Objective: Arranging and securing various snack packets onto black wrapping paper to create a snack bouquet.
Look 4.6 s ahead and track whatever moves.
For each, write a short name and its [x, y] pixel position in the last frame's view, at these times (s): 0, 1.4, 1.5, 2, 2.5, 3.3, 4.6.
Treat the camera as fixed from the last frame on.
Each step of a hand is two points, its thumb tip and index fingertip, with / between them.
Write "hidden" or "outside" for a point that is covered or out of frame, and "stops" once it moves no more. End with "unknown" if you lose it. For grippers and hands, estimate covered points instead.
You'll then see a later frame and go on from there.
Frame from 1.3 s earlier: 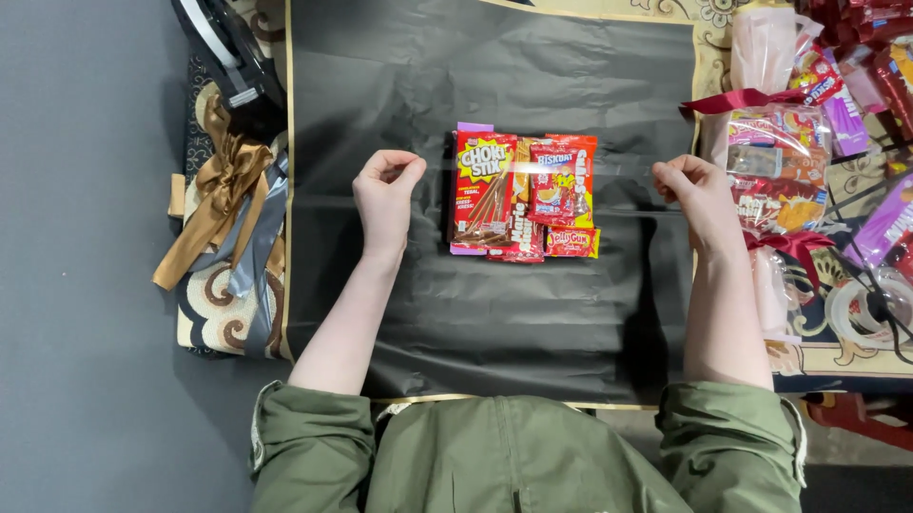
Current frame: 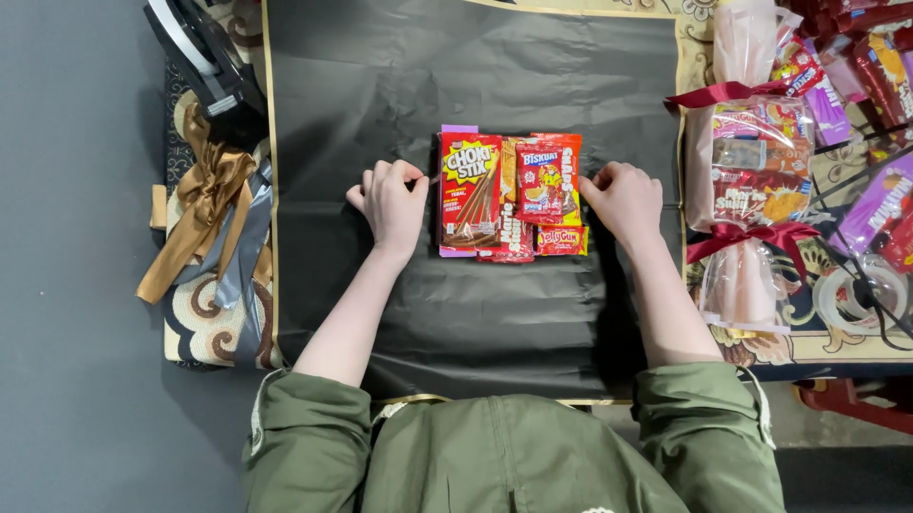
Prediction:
strip of clear tape: hidden hidden hidden hidden [280, 198] [301, 228] [500, 243]
left hand: [423, 183]/[416, 182] [177, 101]/[198, 103] [197, 96]/[187, 123] [201, 102]/[170, 138] [314, 249]/[313, 264] [226, 123]/[236, 133] [402, 232]/[396, 226]
right hand: [578, 182]/[598, 193] [580, 190]/[577, 185] [580, 190]/[576, 184] [585, 193]/[580, 181] [395, 266]/[390, 258] [354, 310]/[360, 317] [601, 268]/[600, 269]

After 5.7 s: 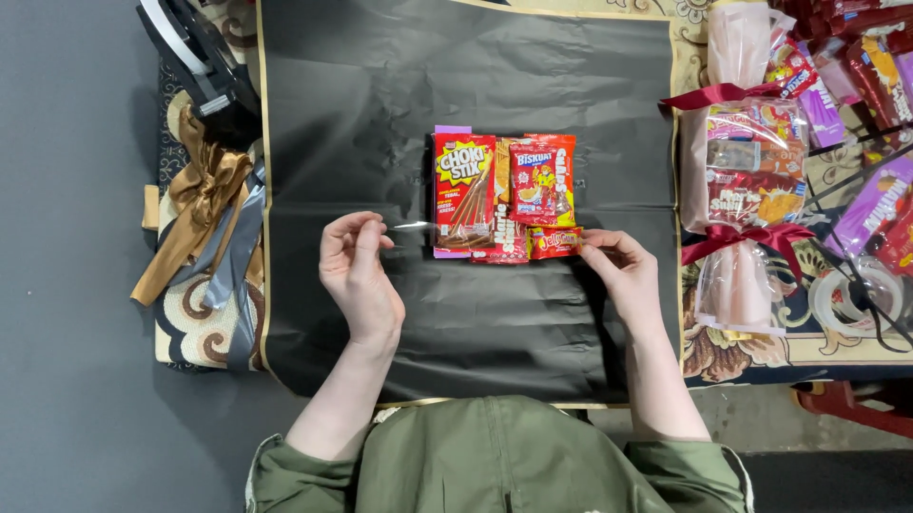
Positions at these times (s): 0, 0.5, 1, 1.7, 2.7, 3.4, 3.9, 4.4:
strip of clear tape: [488, 232] [480, 225] [494, 208] [489, 216] [524, 222] [525, 238] stops
left hand: [374, 222]/[369, 218] [364, 191]/[359, 187] [381, 188]/[368, 184] [373, 180]/[356, 173] [408, 206]/[381, 193] [411, 229]/[405, 217] [418, 236]/[419, 235] [423, 239]/[418, 236]
right hand: [581, 246]/[587, 245] [578, 253]/[586, 252] [613, 223]/[620, 218] [611, 240]/[607, 229] [652, 235]/[657, 227] [643, 237]/[650, 230] [642, 235]/[651, 227] [635, 233]/[641, 228]

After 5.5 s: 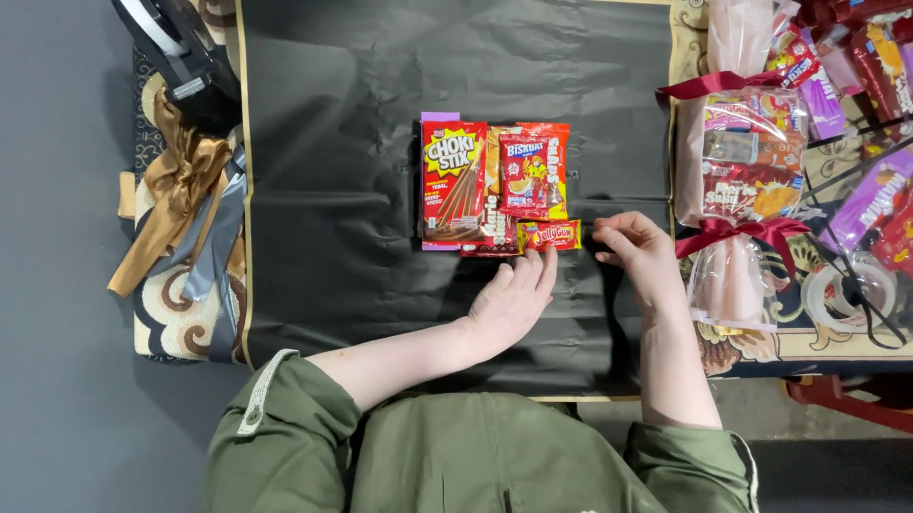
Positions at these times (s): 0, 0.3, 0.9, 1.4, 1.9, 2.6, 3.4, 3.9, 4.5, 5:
left hand: [549, 294]/[553, 251] [552, 288]/[551, 247] [538, 277]/[528, 246] [547, 289]/[533, 244] [550, 292]/[541, 240] [554, 296]/[549, 244] [574, 290]/[562, 234] [573, 291]/[557, 235] [431, 213]/[421, 200] [447, 228]/[416, 202]
right hand: [601, 229]/[602, 225] [605, 225]/[606, 228] [614, 222]/[613, 221] [606, 230]/[609, 229] [595, 229]/[600, 224] [586, 232]/[596, 231] [575, 229]/[585, 226] [605, 224]/[596, 217] [582, 241]/[567, 227] [575, 241]/[571, 227]

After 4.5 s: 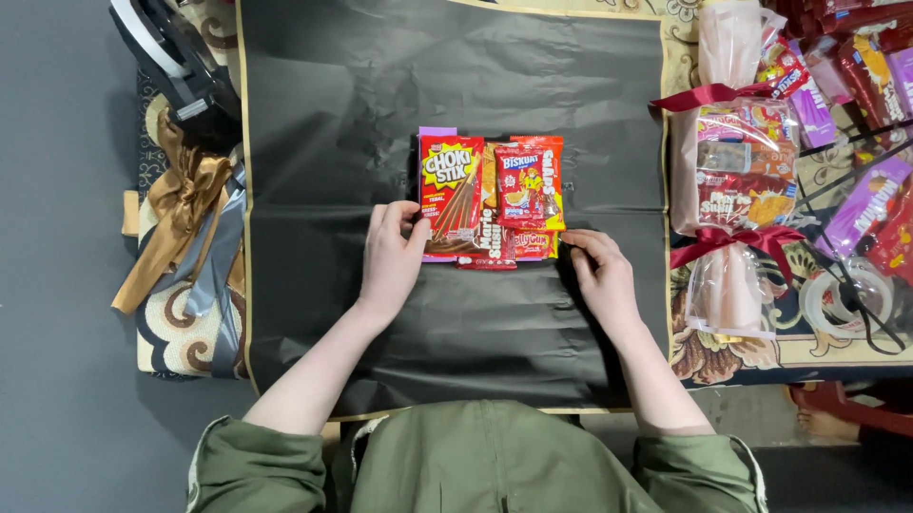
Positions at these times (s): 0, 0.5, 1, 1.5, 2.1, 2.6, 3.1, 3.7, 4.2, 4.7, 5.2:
left hand: [427, 225]/[417, 212] [443, 240]/[412, 215] [441, 233]/[410, 187] [449, 235]/[422, 190] [448, 233]/[420, 190] [450, 232]/[421, 187] [448, 233]/[421, 190] [382, 214]/[363, 176] stops
right hand: [577, 250]/[562, 236] [570, 250]/[566, 236] [568, 238]/[573, 217] [547, 266]/[569, 216] [547, 260]/[595, 202] [543, 244]/[544, 213] [554, 253]/[577, 207] [761, 185]/[758, 168] [814, 189]/[796, 171] [830, 178]/[835, 155] [796, 78]/[775, 79]

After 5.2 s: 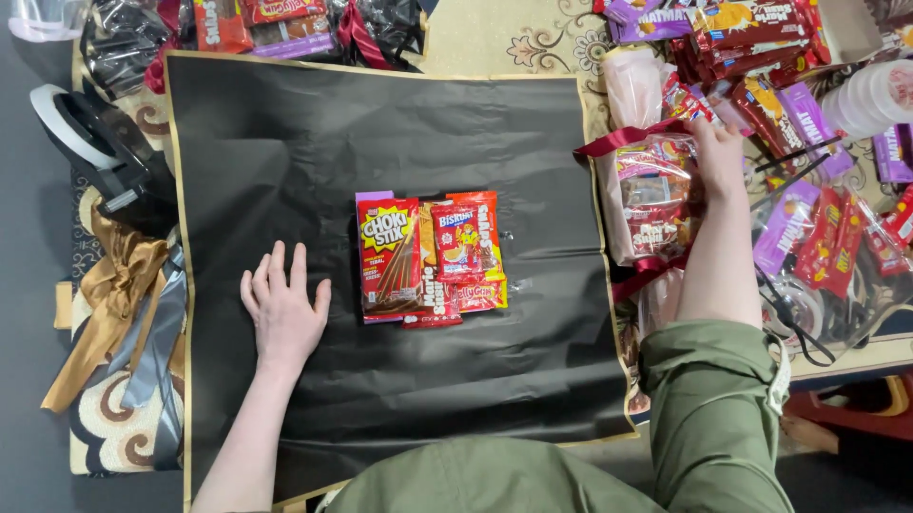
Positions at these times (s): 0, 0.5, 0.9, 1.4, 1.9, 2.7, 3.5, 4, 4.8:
pink Jelly Gum packet: hidden [726, 187] [726, 187] [733, 186] [568, 239] [454, 327] [452, 354] [452, 373] [471, 328]
small red Biskuat packet: [688, 104] [782, 168] [744, 176] stops
left hand: [323, 282]/[299, 247] [322, 281]/[298, 246] [324, 279]/[302, 246] [326, 278]/[300, 247] [333, 279]/[336, 263] [430, 325]/[425, 309] [431, 334]/[439, 318] [454, 352]/[456, 356] [445, 328]/[439, 310]
right hand: [694, 123]/[680, 123] [818, 164]/[805, 163] [748, 203]/[741, 190] [698, 203]/[714, 194] [577, 256]/[601, 217] [490, 320]/[492, 312] [482, 333]/[481, 324] [464, 354]/[464, 357] [498, 324]/[503, 321]

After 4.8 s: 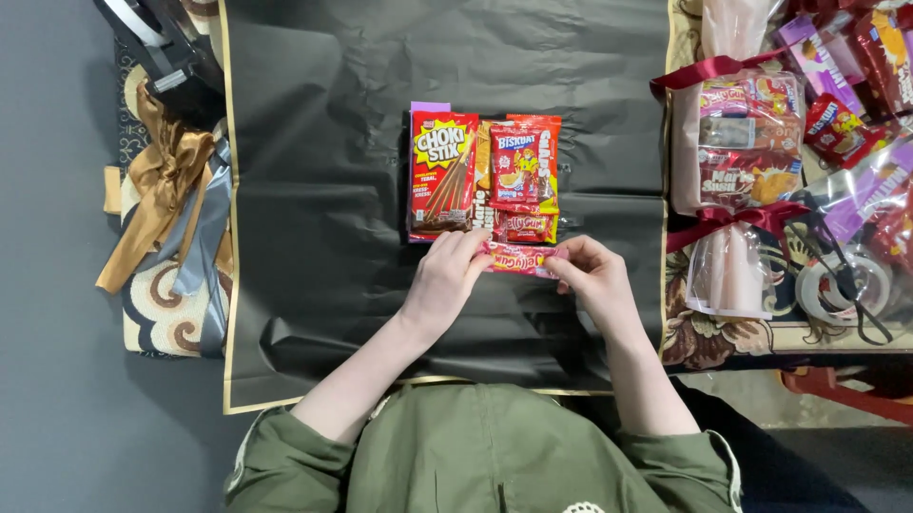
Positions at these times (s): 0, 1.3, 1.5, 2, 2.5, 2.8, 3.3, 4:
pink Jelly Gum packet: [519, 259] [519, 229] stops
left hand: [493, 256]/[488, 237] [494, 273]/[491, 233] [496, 274]/[494, 233] [494, 270]/[491, 228] [495, 276]/[492, 232] [494, 276]/[488, 233] [502, 280]/[502, 229] [274, 137]/[285, 126]
right hand: [546, 259]/[552, 257] [549, 225]/[562, 218] [552, 227]/[565, 219] [556, 222]/[564, 221] [551, 221]/[562, 219] [550, 227]/[562, 221] [552, 222]/[563, 212] [590, 211]/[586, 193]

